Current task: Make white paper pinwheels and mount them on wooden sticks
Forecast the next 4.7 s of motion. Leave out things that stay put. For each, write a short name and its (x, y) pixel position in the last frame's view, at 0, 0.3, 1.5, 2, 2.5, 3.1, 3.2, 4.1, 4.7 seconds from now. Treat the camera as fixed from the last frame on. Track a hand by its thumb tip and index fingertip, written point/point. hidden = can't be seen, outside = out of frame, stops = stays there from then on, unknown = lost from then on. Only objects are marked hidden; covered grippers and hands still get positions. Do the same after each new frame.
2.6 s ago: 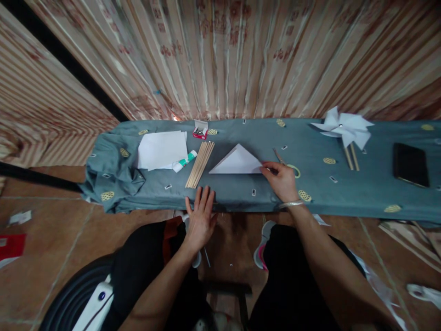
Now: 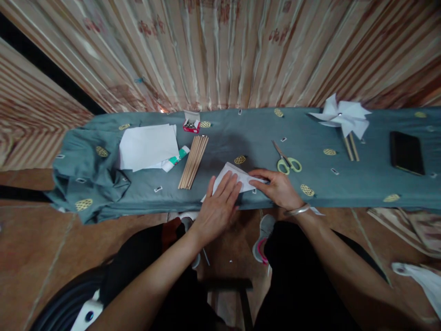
square white paper sheet: (233, 180) (233, 178) (233, 178) (233, 178) (231, 176) (233, 181) (233, 181) (233, 178) (246, 163)
left hand: (235, 205)/(242, 186) (236, 209)/(241, 191) (238, 210)/(238, 185) (237, 210)/(238, 186) (236, 210)/(238, 185) (208, 214)/(212, 191) (206, 215)/(209, 191) (205, 216)/(206, 190) (218, 209)/(214, 183)
right hand: (250, 181)/(247, 176) (250, 180)/(247, 175) (251, 177)/(248, 173) (251, 177)/(248, 173) (240, 189)/(238, 173) (267, 182)/(265, 170) (269, 182)/(264, 171) (253, 179)/(252, 175) (272, 167)/(273, 159)

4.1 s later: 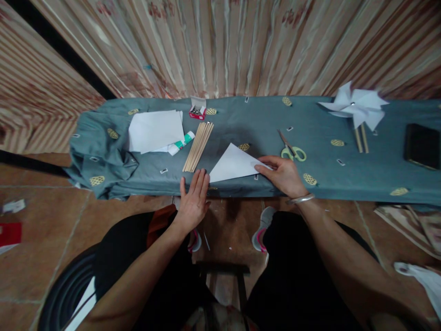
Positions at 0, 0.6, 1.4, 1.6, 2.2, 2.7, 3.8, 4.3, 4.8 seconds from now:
square white paper sheet: (236, 165) (249, 149) (227, 135) (225, 140) (228, 160) (226, 148) (202, 119) (211, 120) (228, 126)
green-handled scissors: (289, 148) (289, 148) (289, 148) (289, 148) (289, 148) (287, 149) (249, 172) (237, 187) (239, 181)
left hand: (207, 200)/(209, 174) (220, 192)/(216, 166) (196, 137)/(216, 144) (206, 144)/(212, 145) (216, 147)/(214, 146) (208, 135)/(208, 135) (181, 121)/(178, 119) (192, 124)/(187, 121) (210, 124)/(205, 125)
right hand: (255, 166)/(255, 162) (275, 153)/(276, 146) (257, 147)/(258, 141) (256, 150)/(255, 144) (259, 143)/(253, 143) (286, 154)/(294, 153) (254, 180)/(243, 176) (241, 204)/(227, 188) (242, 195)/(229, 181)

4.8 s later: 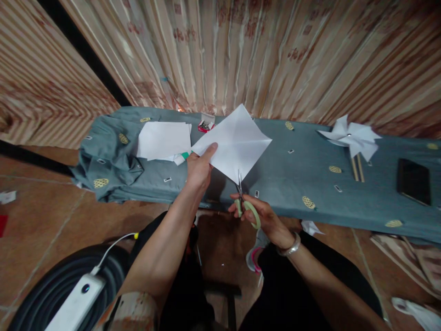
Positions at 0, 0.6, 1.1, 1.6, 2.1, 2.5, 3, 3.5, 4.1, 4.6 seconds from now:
square white paper sheet: (236, 144) (237, 146) (237, 145) (237, 145) (235, 145) (235, 144) (235, 144) (235, 144) (239, 146) (244, 151)
green-handled scissors: (242, 199) (242, 197) (241, 197) (242, 197) (241, 197) (241, 197) (242, 197) (242, 197) (243, 195) (248, 192)
left hand: (219, 142)/(215, 141) (221, 144)/(217, 142) (220, 144)/(216, 142) (221, 143)/(216, 142) (220, 143)/(215, 141) (220, 143)/(215, 141) (220, 144)/(214, 142) (220, 144)/(215, 142) (224, 146)/(218, 145) (230, 152)/(223, 148)
right hand: (244, 213)/(231, 197) (243, 209)/(230, 196) (243, 210)/(231, 196) (243, 210)/(231, 196) (239, 211)/(231, 196) (237, 210)/(232, 198) (235, 209)/(233, 198) (235, 207)/(232, 199) (239, 205)/(234, 197) (243, 201)/(236, 195)

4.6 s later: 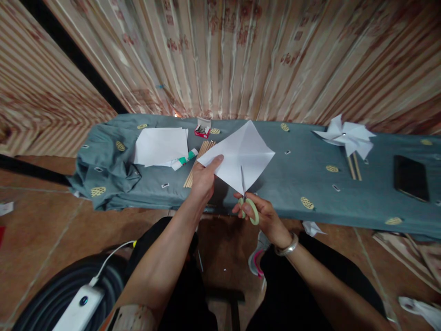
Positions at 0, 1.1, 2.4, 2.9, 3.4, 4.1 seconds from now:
square white paper sheet: (240, 154) (242, 158) (242, 158) (242, 159) (224, 155) (242, 185)
green-handled scissors: (245, 196) (246, 195) (247, 194) (246, 196) (265, 208) (275, 184)
left hand: (226, 156)/(220, 152) (228, 158)/(222, 155) (230, 159)/(223, 157) (229, 159)/(223, 157) (210, 155)/(205, 151) (231, 171)/(228, 170)
right hand: (240, 204)/(234, 198) (240, 202)/(244, 207) (240, 201)/(243, 207) (241, 202)/(242, 208) (268, 228)/(255, 214) (259, 196)/(262, 186)

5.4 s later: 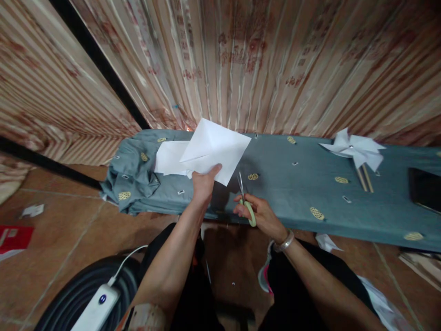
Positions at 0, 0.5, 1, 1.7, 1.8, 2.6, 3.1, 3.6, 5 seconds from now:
square white paper sheet: (216, 150) (225, 154) (226, 155) (225, 156) (224, 156) (223, 156) (225, 155) (234, 159) (236, 162)
left hand: (222, 164)/(214, 157) (231, 168)/(222, 160) (232, 170)/(224, 161) (231, 170)/(223, 162) (231, 169)/(224, 164) (229, 169)/(223, 165) (226, 168)/(223, 166) (233, 174)/(229, 170) (235, 177)/(231, 174)

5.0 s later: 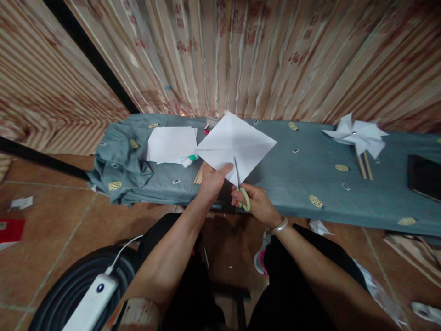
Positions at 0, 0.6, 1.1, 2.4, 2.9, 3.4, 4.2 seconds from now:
square white paper sheet: (234, 148) (233, 148) (235, 150) (235, 151) (221, 144) (234, 147) (258, 150)
green-handled scissors: (240, 186) (240, 186) (241, 185) (241, 186) (251, 198) (300, 163) (295, 157)
left hand: (234, 165)/(229, 162) (234, 165)/(229, 162) (235, 166)/(230, 164) (235, 167)/(230, 164) (223, 158)/(219, 154) unknown
right hand: (230, 193)/(231, 197) (229, 192)/(231, 197) (229, 193)/(234, 199) (229, 191)/(233, 201) (246, 205)/(243, 207) (294, 164)/(282, 167) (276, 160)/(278, 159)

